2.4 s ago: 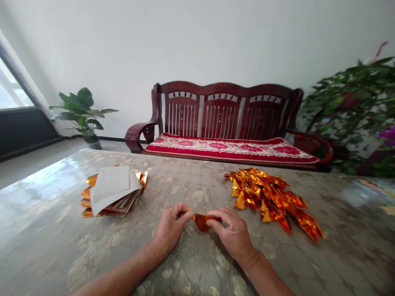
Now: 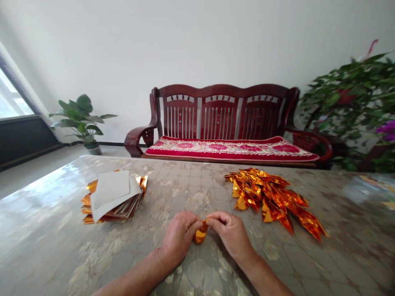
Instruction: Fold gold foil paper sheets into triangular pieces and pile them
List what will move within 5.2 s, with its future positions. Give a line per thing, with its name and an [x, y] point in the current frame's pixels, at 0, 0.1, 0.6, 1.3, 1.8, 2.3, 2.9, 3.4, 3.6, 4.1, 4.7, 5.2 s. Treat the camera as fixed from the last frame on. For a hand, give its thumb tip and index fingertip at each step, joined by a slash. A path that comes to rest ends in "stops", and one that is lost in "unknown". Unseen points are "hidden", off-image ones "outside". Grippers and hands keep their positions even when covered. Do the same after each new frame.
folded gold foil paper piece: [201, 233] [201, 233] [201, 232] [204, 220] [200, 231] [200, 233] [202, 232] [202, 233] [202, 234] [202, 225] [200, 219] [202, 219]
right hand: [207, 219]/[205, 222] [209, 217]/[207, 225] [209, 215]/[208, 223] [210, 220]/[208, 225] [210, 221]/[203, 217] [209, 220]/[202, 218] [211, 214]/[208, 212] [211, 216]/[210, 219] [212, 218]/[211, 221] [211, 215]/[213, 219] [209, 216]/[208, 218] [210, 216]/[209, 220]

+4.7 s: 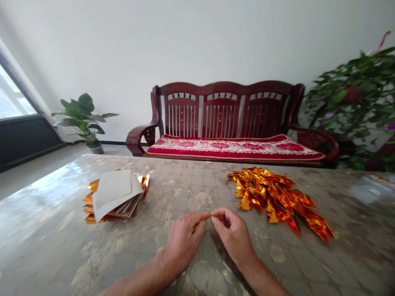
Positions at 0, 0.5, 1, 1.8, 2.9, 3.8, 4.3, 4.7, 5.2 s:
folded gold foil paper piece: [203, 220] [205, 220] [208, 218] [206, 215] [203, 233] [203, 224] [202, 218] [205, 214] [202, 211]
left hand: [202, 220]/[213, 218] [203, 221]/[212, 230] [205, 221]/[209, 230] [204, 218]/[207, 213] [205, 220]/[206, 223] [204, 229]/[208, 215] [204, 227]/[199, 204] [204, 222]/[196, 201] [200, 212]/[194, 193]
right hand: [213, 216]/[212, 219] [214, 217]/[212, 221] [216, 219]/[214, 223] [210, 214]/[206, 216] [210, 215]/[211, 221] [210, 213]/[210, 219] [211, 215]/[216, 208] [216, 211]/[221, 203] [212, 212]/[213, 207]

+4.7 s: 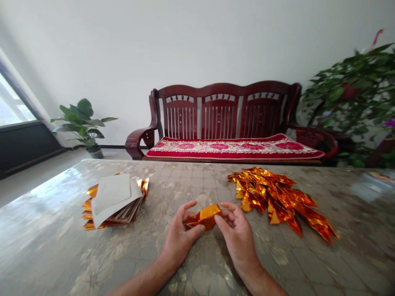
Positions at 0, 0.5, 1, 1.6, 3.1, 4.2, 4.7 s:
left hand: [204, 225]/[196, 204] [200, 215]/[193, 196] [201, 214]/[194, 198] [202, 222]/[204, 222] [205, 218]/[207, 227] [202, 235]/[205, 218] [202, 232]/[209, 222]
right hand: [216, 214]/[221, 205] [212, 215]/[213, 209] [208, 217]/[209, 210] [209, 218]/[207, 212] [211, 214]/[207, 217] [213, 217]/[210, 219] [212, 217]/[213, 222]

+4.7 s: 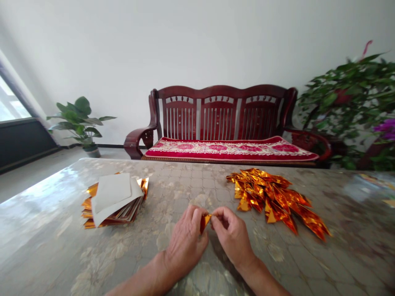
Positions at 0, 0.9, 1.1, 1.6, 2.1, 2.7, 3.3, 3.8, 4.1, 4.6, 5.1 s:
left hand: [202, 230]/[209, 221] [204, 222]/[208, 223] [203, 220]/[206, 224] [203, 218]/[204, 224] [205, 221]/[209, 224] [203, 216]/[204, 222] [202, 217]/[203, 220] [204, 215]/[203, 220] stops

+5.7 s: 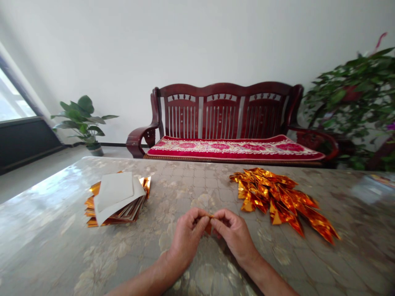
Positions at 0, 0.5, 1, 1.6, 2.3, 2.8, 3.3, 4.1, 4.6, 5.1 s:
folded gold foil paper piece: [209, 225] [208, 222] [210, 221] [208, 219] [212, 215] [212, 213] [209, 213] [205, 211] stops
left hand: [208, 218]/[211, 221] [207, 221]/[204, 214] [207, 221]/[205, 213] [207, 220]/[203, 206] [200, 206]/[205, 206] [205, 213]/[204, 207] [204, 212]/[198, 202] [205, 214]/[201, 212] [201, 212]/[199, 212] [202, 212]/[199, 213]
right hand: [210, 218]/[213, 224] [210, 219]/[212, 223] [213, 216]/[216, 225] [214, 214]/[215, 219] [225, 206]/[225, 208] [223, 208]/[224, 208] [219, 211]/[224, 211] [217, 221]/[219, 224] [216, 223]/[219, 227] [216, 222]/[218, 229]

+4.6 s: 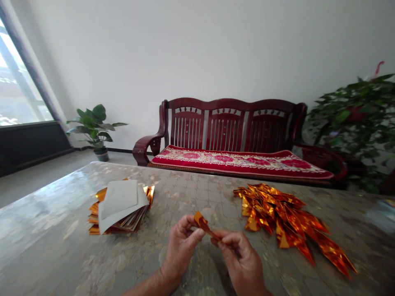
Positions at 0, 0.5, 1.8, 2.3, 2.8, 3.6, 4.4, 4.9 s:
left hand: [204, 228]/[202, 227] [205, 227]/[202, 229] [201, 218]/[195, 216] [202, 217]/[204, 225] [199, 216]/[196, 217] [200, 220]/[199, 220] [200, 220]/[198, 224] [201, 217]/[200, 216]
right hand: [220, 241]/[222, 245] [220, 240]/[221, 247] [214, 233]/[215, 240] [215, 233]/[217, 241] [217, 229]/[219, 237] [218, 229]/[221, 237] stops

